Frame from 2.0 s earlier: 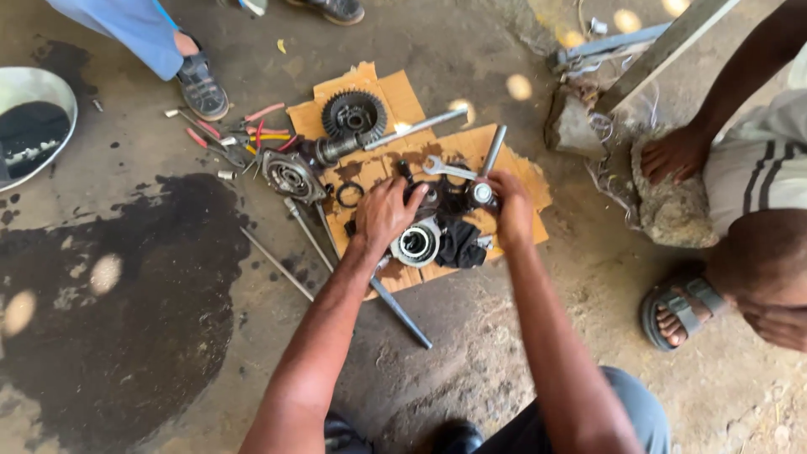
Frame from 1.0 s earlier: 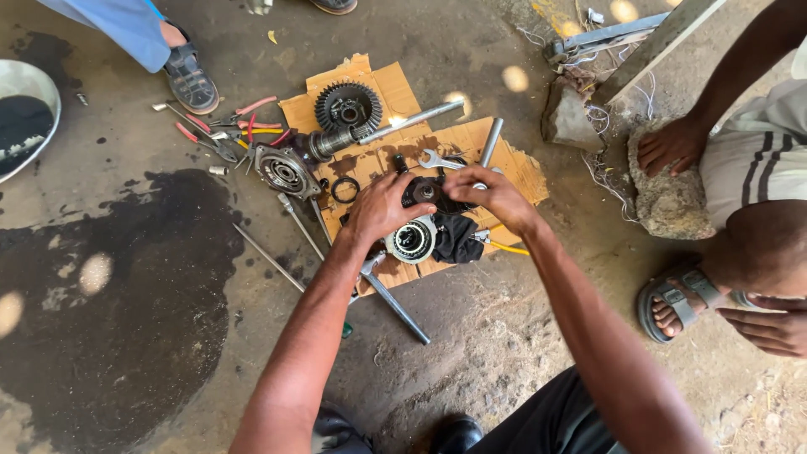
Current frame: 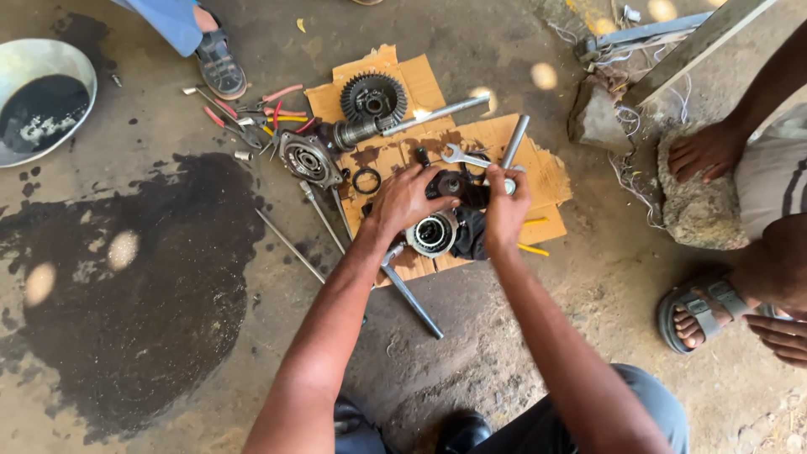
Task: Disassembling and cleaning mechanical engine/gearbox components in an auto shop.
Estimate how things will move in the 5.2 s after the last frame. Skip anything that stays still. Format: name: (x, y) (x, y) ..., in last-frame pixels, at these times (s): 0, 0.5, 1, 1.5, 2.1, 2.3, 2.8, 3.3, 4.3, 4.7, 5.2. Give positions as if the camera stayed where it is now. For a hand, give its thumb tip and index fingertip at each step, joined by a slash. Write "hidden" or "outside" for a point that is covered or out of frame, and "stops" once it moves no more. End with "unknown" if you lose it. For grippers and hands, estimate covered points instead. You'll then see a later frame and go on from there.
right hand: (496, 169)/(496, 174) (502, 160)/(492, 191) (504, 162)/(499, 179) (422, 251)/(425, 243) (424, 223)/(413, 220) (423, 219)/(417, 224) (423, 216)/(419, 221) (423, 233)/(421, 227) (439, 265)/(428, 247) (434, 285)/(428, 256) (423, 284)/(436, 261)

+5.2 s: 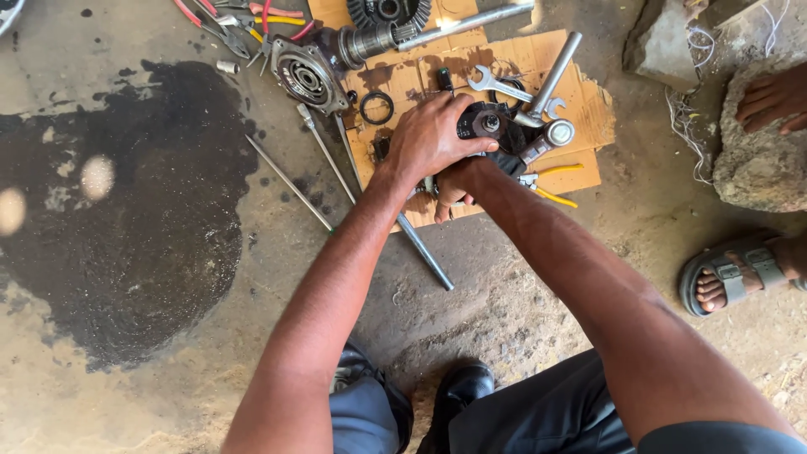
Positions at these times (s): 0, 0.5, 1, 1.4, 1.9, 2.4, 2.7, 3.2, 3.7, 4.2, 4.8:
right hand: (440, 225)/(455, 197) (473, 215)/(456, 190) (462, 224)/(445, 180) (436, 221)/(440, 168) (407, 197)/(429, 167) (441, 184)/(433, 175) (459, 190)/(455, 188) (458, 186)/(459, 191) (466, 200)/(460, 180) (456, 204)/(443, 186) (449, 180)/(437, 175)

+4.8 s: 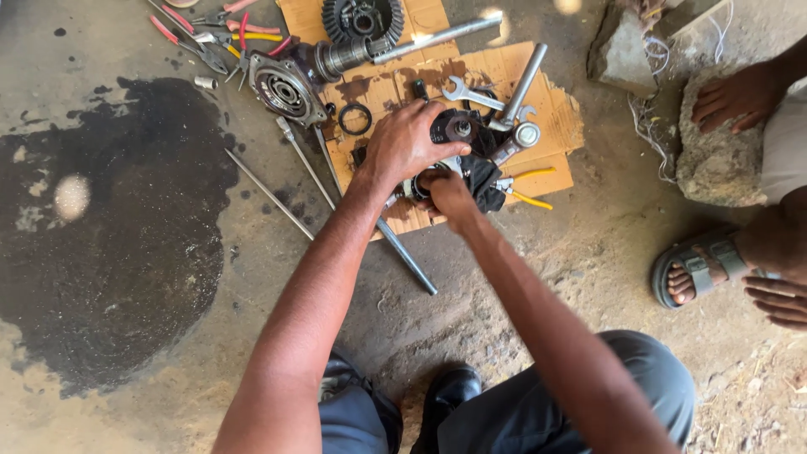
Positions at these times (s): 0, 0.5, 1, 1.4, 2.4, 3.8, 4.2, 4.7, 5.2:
black gearbox housing with steering arm: (453, 156) (454, 155) (454, 156) (455, 157) (455, 159) (447, 132) (448, 148) (449, 152) (457, 150)
left hand: (467, 154)/(439, 103) (468, 152)/(440, 102) (467, 153)/(439, 104) (467, 155)/(439, 106) (468, 158)/(438, 108) (416, 110)/(413, 112) (436, 116)/(425, 95) (443, 121)/(437, 124) (437, 123)/(429, 129)
right hand: (431, 190)/(418, 185) (424, 198)/(420, 196) (422, 185)/(416, 187) (425, 176)/(416, 175) (408, 189)/(405, 182) (465, 55)/(475, 39) (467, 71)/(502, 73) (470, 79)/(505, 86) (433, 70)/(468, 48)

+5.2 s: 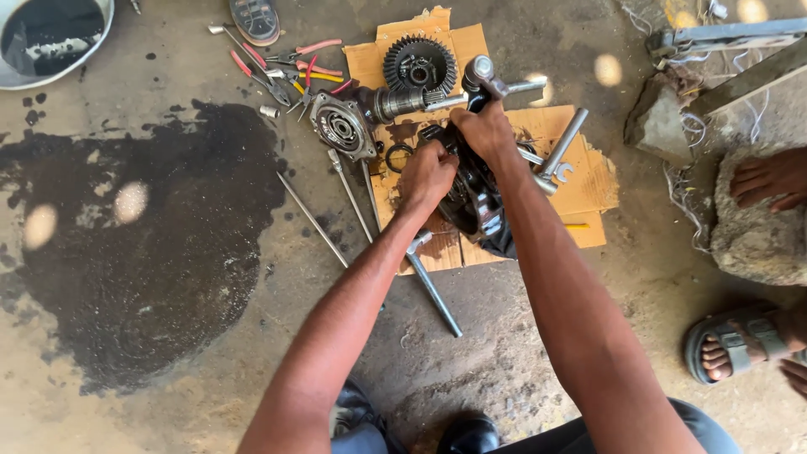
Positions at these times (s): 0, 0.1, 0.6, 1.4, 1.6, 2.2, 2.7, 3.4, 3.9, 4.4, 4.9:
left hand: (455, 160)/(447, 164) (456, 159)/(449, 164) (372, 209)/(368, 205) (430, 183)/(412, 187) (428, 183)/(417, 191) (404, 191)/(395, 180) (424, 178)/(411, 182) (422, 179)/(412, 183) (419, 176)/(417, 168) (457, 198)/(462, 194) (458, 195)/(463, 193)
right hand: (457, 112)/(490, 97) (455, 109)/(493, 93) (459, 108)/(497, 98) (471, 111)/(490, 113) (471, 110)/(487, 114) (467, 111)/(485, 111) (465, 115)/(488, 116) (460, 115)/(486, 115) (459, 115)/(487, 108) (463, 111)/(482, 109) (466, 109)/(492, 101)

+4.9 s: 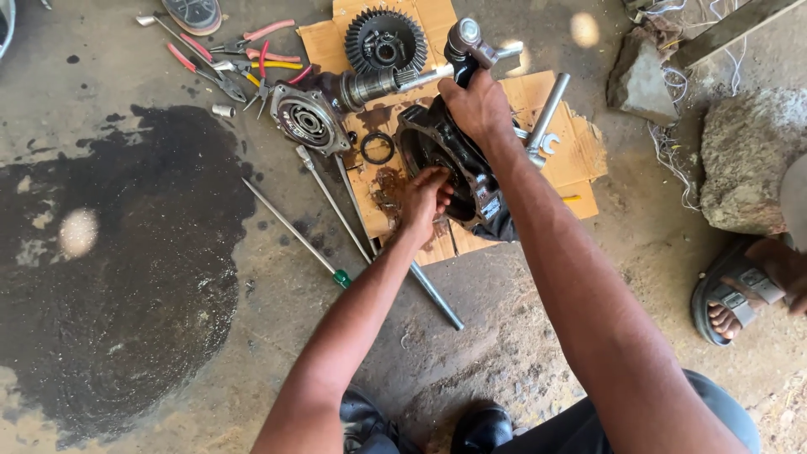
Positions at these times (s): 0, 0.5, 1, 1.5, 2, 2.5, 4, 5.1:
black gearbox housing with steering arm: (454, 168) (468, 161) (505, 193) (500, 195) (478, 174) (453, 154) (455, 147) (461, 135)
steel-handled ball-peen hammer: (429, 286) (429, 286) (429, 286) (429, 286) (429, 286) (429, 286) (450, 229) (455, 211)
left hand: (446, 176)/(451, 173) (455, 189)/(461, 174) (480, 200)/(487, 191) (472, 212)/(483, 203) (540, 97)/(525, 49) (428, 43)/(423, 27) (446, 42)/(443, 19) (448, 30)/(447, 6)
right hand: (447, 82)/(474, 71) (483, 78)/(484, 78) (571, 144)/(561, 147) (573, 155)/(560, 159) (524, 111)/(518, 115) (405, 85)/(422, 75) (455, 217)/(441, 230) (452, 209)/(443, 213)

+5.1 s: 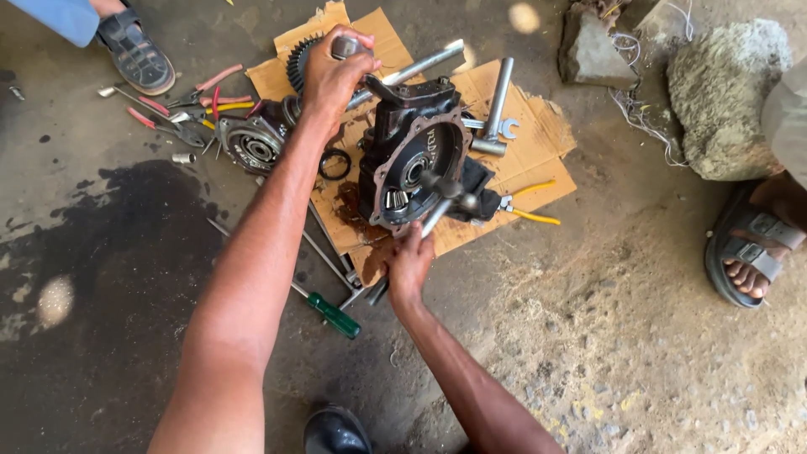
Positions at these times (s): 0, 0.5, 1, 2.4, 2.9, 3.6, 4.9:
black gearbox housing with steering arm: (414, 154) (415, 157) (413, 158) (414, 157) (412, 167) (414, 172) (418, 173)
steel-handled ball-peen hammer: (426, 227) (436, 236) (424, 235) (443, 234) (400, 246) stops
left hand: (376, 66)/(370, 47) (379, 68)/(375, 49) (378, 68)/(374, 48) (381, 70)/(378, 50) (386, 79)/(382, 60) (390, 85)/(390, 71) (398, 86)/(393, 72)
right hand: (423, 226)/(416, 232) (418, 225)/(409, 237) (413, 232)/(406, 239) (446, 226)/(434, 236) (430, 210)/(420, 209) (417, 201)/(414, 193) (428, 213)/(422, 190)

